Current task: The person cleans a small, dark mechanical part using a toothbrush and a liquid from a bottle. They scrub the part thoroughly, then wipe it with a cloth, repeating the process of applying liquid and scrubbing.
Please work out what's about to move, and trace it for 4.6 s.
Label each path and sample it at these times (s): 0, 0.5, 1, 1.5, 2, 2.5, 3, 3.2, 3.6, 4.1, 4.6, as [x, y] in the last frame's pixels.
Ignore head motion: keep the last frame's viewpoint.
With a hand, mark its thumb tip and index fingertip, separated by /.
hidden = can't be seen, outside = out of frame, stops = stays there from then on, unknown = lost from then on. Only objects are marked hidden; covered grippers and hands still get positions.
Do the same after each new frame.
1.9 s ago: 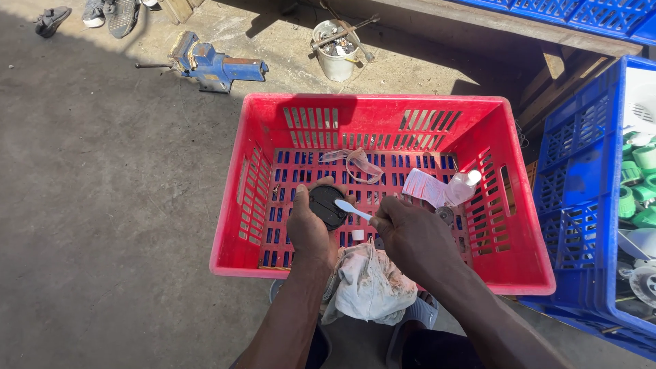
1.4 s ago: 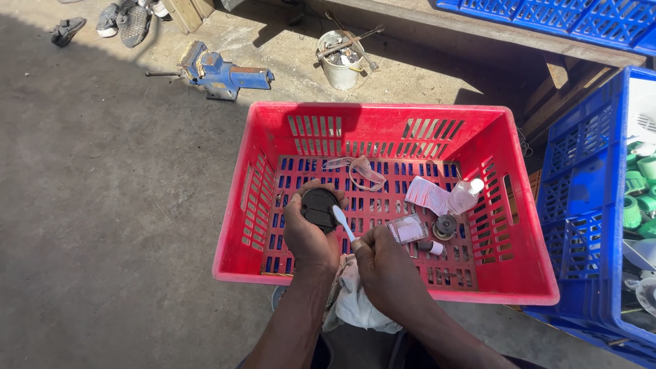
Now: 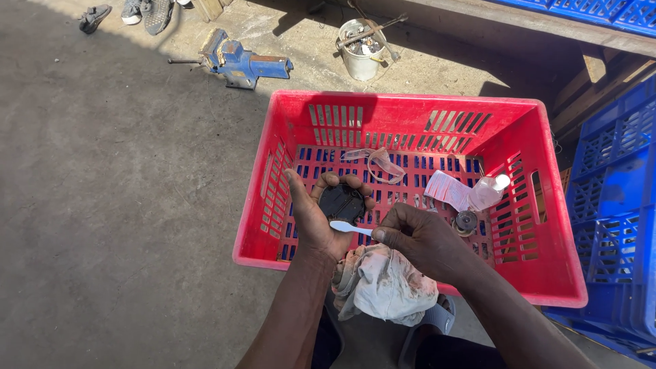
round black mechanical part: [341, 204] [352, 218] [346, 216] [347, 215] [337, 202] [342, 206] [333, 212] [322, 214] [312, 213] stops
white and purple toothbrush: [371, 233] [383, 238] [351, 239] [364, 230] [369, 211] [359, 235] [351, 226] [360, 245] [349, 240] [355, 246] [345, 236]
left hand: [285, 178]/[333, 187] [305, 178]/[356, 197] [288, 190]/[337, 196] [286, 186]/[353, 175] [285, 184]/[340, 169] [281, 181]/[352, 171] [302, 181]/[331, 195] [291, 182]/[317, 197] [282, 185]/[308, 196] [270, 192]/[298, 199] [272, 185]/[308, 199]
right hand: [383, 231]/[388, 240] [394, 230]/[398, 236] [356, 241]/[368, 256] [364, 232]/[378, 244] [370, 224]/[381, 238] [366, 232]/[378, 246] [357, 236]/[354, 246] [359, 249]/[355, 253] [355, 245]/[352, 251] [354, 243]/[351, 242] [356, 234]/[349, 236]

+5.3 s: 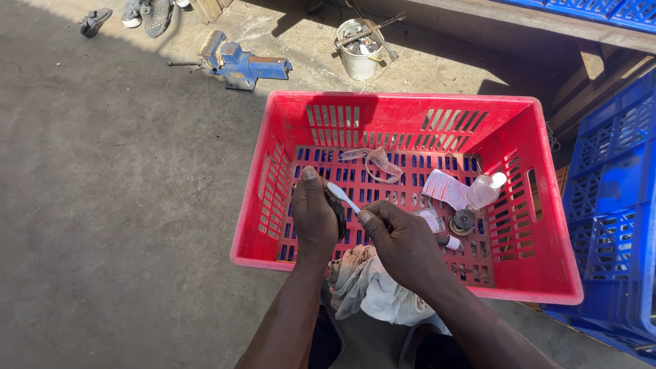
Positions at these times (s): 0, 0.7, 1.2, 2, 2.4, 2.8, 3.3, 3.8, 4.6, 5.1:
round black mechanical part: [333, 212] [354, 205] [360, 202] [345, 205] [324, 203] [342, 200] [335, 202] [332, 207] [341, 211] [331, 199]
white and purple toothbrush: [359, 212] [391, 205] [395, 200] [369, 221] [355, 224] [375, 223] [361, 231] [355, 241] [349, 236] [397, 206]
left hand: [307, 174]/[333, 191] [326, 175]/[347, 180] [336, 183]/[376, 181] [321, 180]/[344, 187] [303, 179]/[324, 186] [317, 183]/[349, 196] [323, 177]/[347, 168] [281, 176]/[339, 171] [297, 182]/[364, 172] [296, 176]/[349, 169]
right hand: [366, 221]/[364, 232] [369, 209]/[366, 211] [377, 205]/[382, 213] [373, 220]/[371, 249] [356, 223]/[367, 248] [374, 223]/[382, 255] [368, 228]/[369, 253] [358, 228]/[365, 253] [359, 220]/[369, 243] [390, 207]/[401, 230]

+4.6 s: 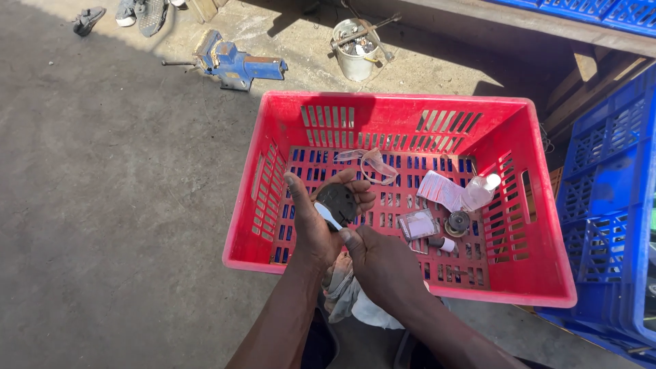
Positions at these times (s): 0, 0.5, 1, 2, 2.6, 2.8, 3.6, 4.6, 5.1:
round black mechanical part: [334, 205] [324, 193] [344, 199] [375, 208] [394, 214] [395, 216] [378, 213] [363, 200] [366, 226]
white and purple toothbrush: [342, 231] [391, 199] [500, 172] [432, 196] [434, 200] [434, 202] [496, 169] [399, 211] [378, 244]
clear bottle with white cap: [481, 192] [481, 192] [488, 183] [436, 259] [442, 261] [440, 262] [477, 186] [467, 190] [467, 190]
left hand: [289, 176]/[357, 166] [288, 169]/[343, 162] [315, 170]/[362, 167] [329, 172]/[391, 182] [349, 175]/[407, 188] [353, 172]/[406, 190] [340, 170]/[395, 188] [318, 178]/[370, 178] [322, 176]/[376, 190]
right hand: [353, 214]/[362, 237] [384, 201]/[395, 224] [472, 183]/[494, 175] [411, 219]/[404, 225] [415, 224]/[429, 236] [414, 225]/[420, 230] [482, 181]/[498, 171] [403, 222]/[410, 241] [392, 230]/[396, 243]

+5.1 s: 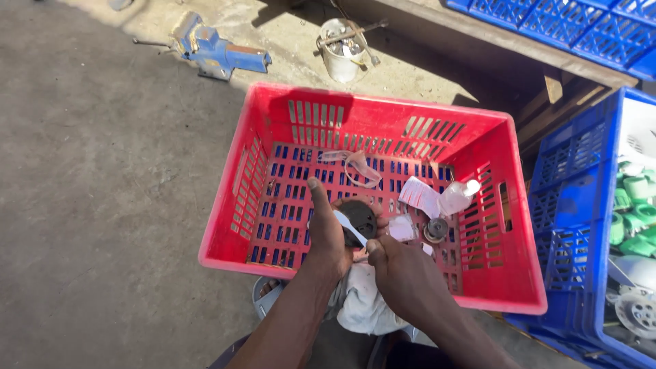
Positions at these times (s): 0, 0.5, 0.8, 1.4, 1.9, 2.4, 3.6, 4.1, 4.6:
round black mechanical part: [355, 222] [353, 195] [349, 204] [348, 204] [337, 192] [335, 194] [333, 189] [346, 195] [337, 189]
white and purple toothbrush: [365, 242] [382, 197] [360, 233] [391, 219] [376, 230] [366, 234] [376, 209] [389, 212] [373, 223]
left hand: [314, 168]/[366, 187] [310, 175]/[358, 179] [318, 170]/[355, 172] [339, 169]/[359, 178] [317, 165]/[345, 166] [316, 165]/[344, 166] [301, 162]/[334, 165] [323, 166]/[354, 176] [307, 164]/[346, 166]
right hand: [380, 228]/[382, 241] [377, 219]/[383, 238] [374, 220]/[381, 241] [401, 215]/[405, 232] [387, 223]/[386, 246] [380, 229]/[379, 253] [376, 215]/[380, 238] [391, 211]/[396, 232] [386, 221]/[383, 244]

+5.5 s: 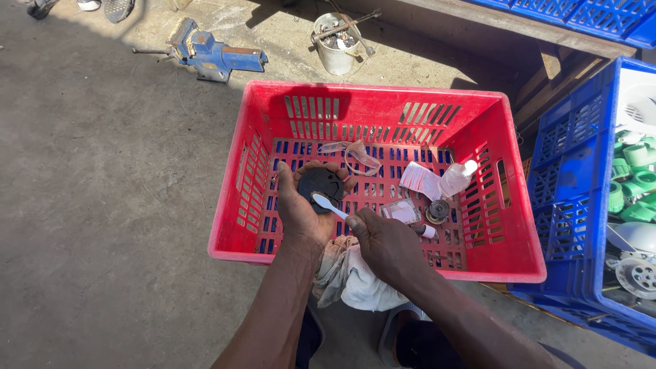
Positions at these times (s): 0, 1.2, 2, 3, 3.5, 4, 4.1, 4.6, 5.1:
round black mechanical part: [320, 190] [322, 191] [321, 186] [327, 194] [322, 187] [339, 195] [343, 206] [334, 196] [324, 197]
white and purple toothbrush: [346, 217] [364, 209] [356, 216] [347, 220] [356, 218] [354, 218] [368, 209] [366, 207] [354, 224]
left hand: [282, 168]/[319, 163] [305, 168]/[326, 164] [305, 163]/[326, 162] [295, 166]/[338, 161] [295, 168]/[331, 161] [290, 170]/[355, 167] [295, 171]/[363, 172] [314, 168]/[342, 165] [282, 170]/[337, 167]
right hand: [352, 218]/[357, 236] [370, 213]/[377, 232] [363, 220]/[370, 243] [355, 210]/[365, 235] [362, 218]/[370, 244] [365, 212]/[368, 241] [369, 208]/[373, 237] [371, 210]/[377, 237] [365, 218]/[369, 246]

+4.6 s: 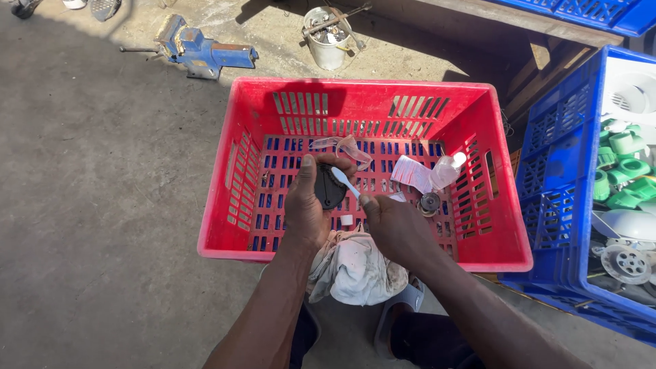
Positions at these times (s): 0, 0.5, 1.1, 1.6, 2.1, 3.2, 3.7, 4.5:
round black mechanical part: [328, 186] [318, 187] [322, 191] [318, 185] [322, 187] [323, 184] [363, 208] [432, 250]
white and purple toothbrush: [360, 197] [348, 214] [365, 206] [355, 217] [439, 180] [435, 203] [435, 203] hidden
stained white cloth: [357, 269] [357, 269] [357, 269] [357, 269] [357, 269] [349, 253] [356, 247] [341, 259]
left hand: [307, 158]/[335, 155] [275, 160]/[331, 156] [300, 163]/[338, 167] [288, 159]/[332, 158] [299, 156]/[333, 161] [297, 156]/[345, 161] [320, 161]/[346, 161] [307, 163]/[321, 165]
right hand: [365, 200]/[372, 227] [359, 208]/[364, 236] [365, 202]/[386, 221] [366, 210]/[372, 242] [448, 202]/[445, 199] [339, 202]/[330, 186] [346, 179]/[345, 174] [365, 202]/[359, 205]

